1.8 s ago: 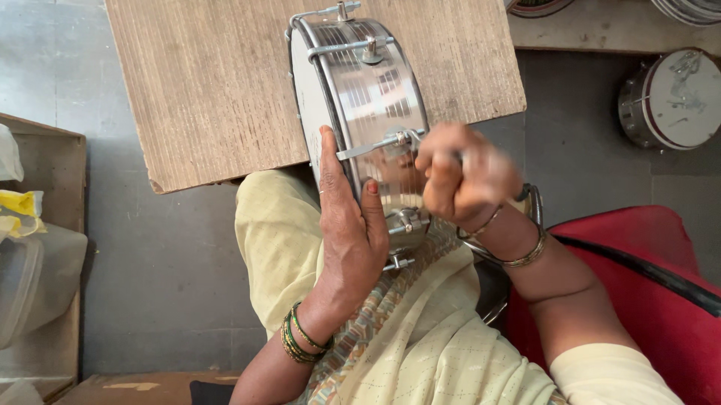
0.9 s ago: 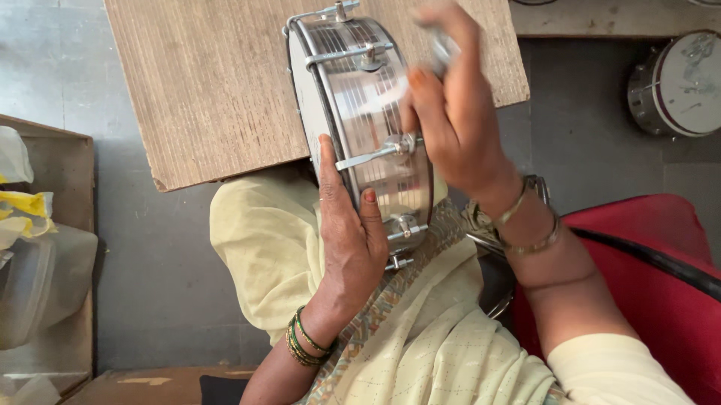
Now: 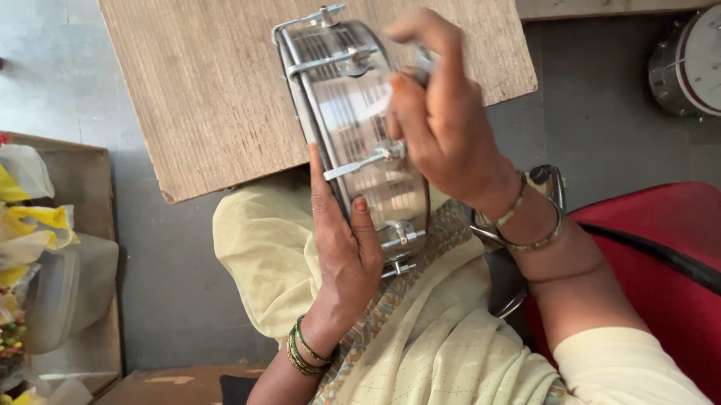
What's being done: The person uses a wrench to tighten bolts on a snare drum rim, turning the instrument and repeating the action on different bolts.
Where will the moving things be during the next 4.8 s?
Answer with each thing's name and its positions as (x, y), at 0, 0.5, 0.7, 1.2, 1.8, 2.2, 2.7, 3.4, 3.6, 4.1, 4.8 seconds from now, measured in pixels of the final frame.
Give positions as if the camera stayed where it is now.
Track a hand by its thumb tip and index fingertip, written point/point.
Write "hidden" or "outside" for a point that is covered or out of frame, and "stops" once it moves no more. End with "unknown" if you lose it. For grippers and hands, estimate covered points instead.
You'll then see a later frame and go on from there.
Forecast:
steel snare drum: (355, 141) (353, 147) (352, 147) (355, 150) (352, 147) (356, 141) (349, 147) (353, 151) (355, 145) (346, 116) (349, 129)
silver open-end wrench: (410, 99) (434, 67) (424, 129) (388, 70) (431, 135) (381, 64) (424, 126) (398, 61) (420, 88) (429, 104) (372, 30)
left hand: (355, 198)/(310, 151) (352, 193)/(305, 147) (353, 191)/(305, 146) (351, 190)/(305, 146) (353, 195)/(305, 148) (349, 184)/(304, 138) (352, 191)/(306, 147) (349, 175)/(302, 132) (351, 174)/(304, 130) (346, 149)/(293, 101) (341, 150)/(293, 101)
right hand: (403, 86)/(408, 47) (414, 29)/(421, 2) (420, 99)/(438, 74) (360, 26)/(365, 6) (425, 102)/(442, 82) (348, 17)/(357, 18) (419, 104)/(435, 78) outside/(372, 26) (417, 49)/outside (415, 112)/(447, 94) outside

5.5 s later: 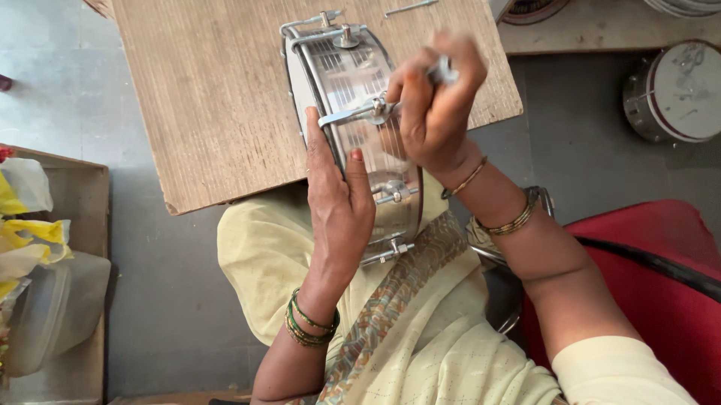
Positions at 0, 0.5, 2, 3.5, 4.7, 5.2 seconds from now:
steel snare drum: (356, 133) (356, 139) (296, 190) (312, 159) (315, 162) (317, 152)
silver open-end wrench: (418, 88) (381, 53) hidden hidden (408, 132) (388, 188)
left hand: (355, 154)/(310, 112) (346, 152)/(304, 105) (245, 253)/(229, 227) (284, 211)/(218, 172) (318, 159)/(281, 117) (328, 160)/(294, 116)
right hand: (409, 77)/(418, 59) outside/(381, 13) (361, 149)/(353, 154) (350, 141)/(343, 131) (415, 112)/(422, 93) (387, 182)/(397, 183)

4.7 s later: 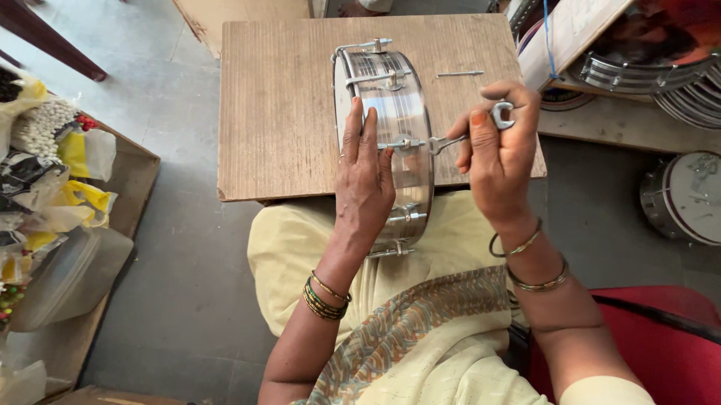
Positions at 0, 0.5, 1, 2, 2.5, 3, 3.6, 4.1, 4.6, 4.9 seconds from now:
silver open-end wrench: (471, 129) (445, 173) (438, 114) (450, 107) (447, 129) (476, 110) (429, 102) (422, 118) (414, 83) (455, 79)
left hand: (386, 148)/(370, 107) (393, 152)/(378, 109) (400, 163)/(394, 121) (400, 162)/(398, 152) (396, 163)/(393, 151) (390, 156)/(384, 144) (388, 150)/(381, 136) (371, 134)/(363, 123) (382, 139)/(373, 126) (387, 139)/(378, 129)
right hand: (480, 113)/(487, 101) (444, 169)/(454, 168) (427, 87)/(427, 81) (448, 80)/(445, 70) (445, 118)/(449, 102) (472, 90)/(477, 81) (426, 83)/(431, 69) (423, 102)/(432, 93) (404, 59)/(400, 45) (452, 52)/(452, 38)

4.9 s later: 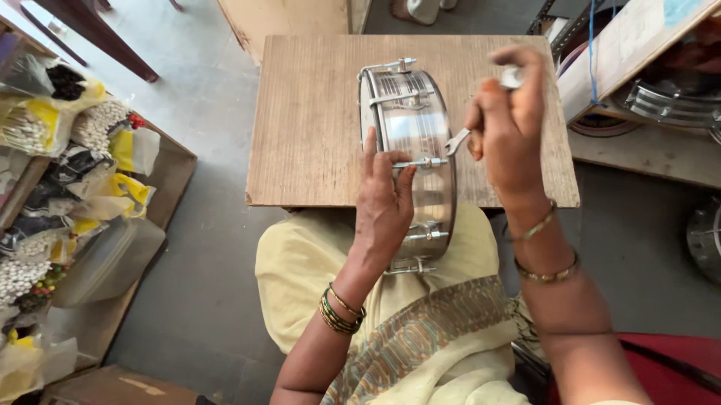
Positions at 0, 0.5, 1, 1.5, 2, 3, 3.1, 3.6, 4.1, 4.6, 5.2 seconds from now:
steel snare drum: (409, 166) (404, 163) (402, 170) (404, 169) (395, 168) (401, 168) (400, 164) (400, 157) (411, 164) (427, 189) (412, 172)
silver open-end wrench: (484, 110) (457, 157) (437, 113) (459, 138) (419, 105) (425, 110) (432, 103) (449, 153) (442, 116) (471, 158) (534, 173)
left hand: (411, 164)/(403, 154) (404, 163)/(396, 151) (405, 163)/(399, 151) (409, 166)/(402, 153) (390, 150)/(381, 140) (396, 157)/(389, 146) (392, 154)/(385, 144) (395, 156)/(389, 145) (406, 166)/(399, 154) (440, 128)/(422, 92) (396, 101)/(392, 96)
right hand: (482, 84)/(484, 69) (451, 146)/(458, 137) (429, 88)/(423, 72) (455, 120)/(462, 98) (413, 77)/(412, 48) (420, 79)/(413, 63) (430, 75)/(426, 54) (444, 147)/(457, 131) (438, 91)/(437, 64) (468, 137)/(471, 109) (543, 153)/(553, 134)

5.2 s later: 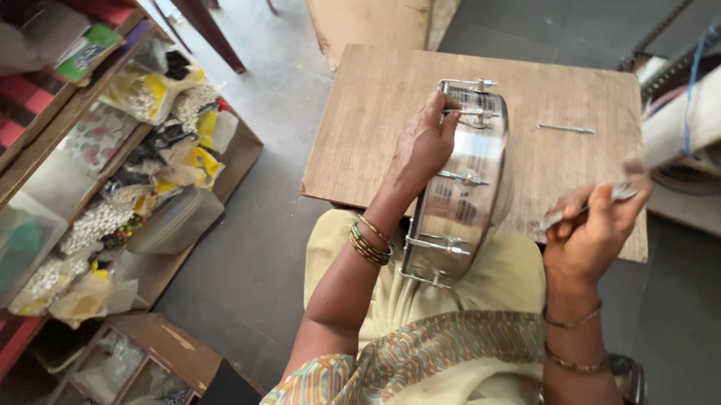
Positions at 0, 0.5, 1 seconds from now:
steel snare drum: (460, 183) (430, 195) (441, 202)
left hand: (457, 113)/(454, 107) (385, 152)/(381, 143) (412, 190)/(403, 186)
right hand: (602, 187)/(617, 170) (462, 237)/(460, 247) (462, 222)/(446, 223)

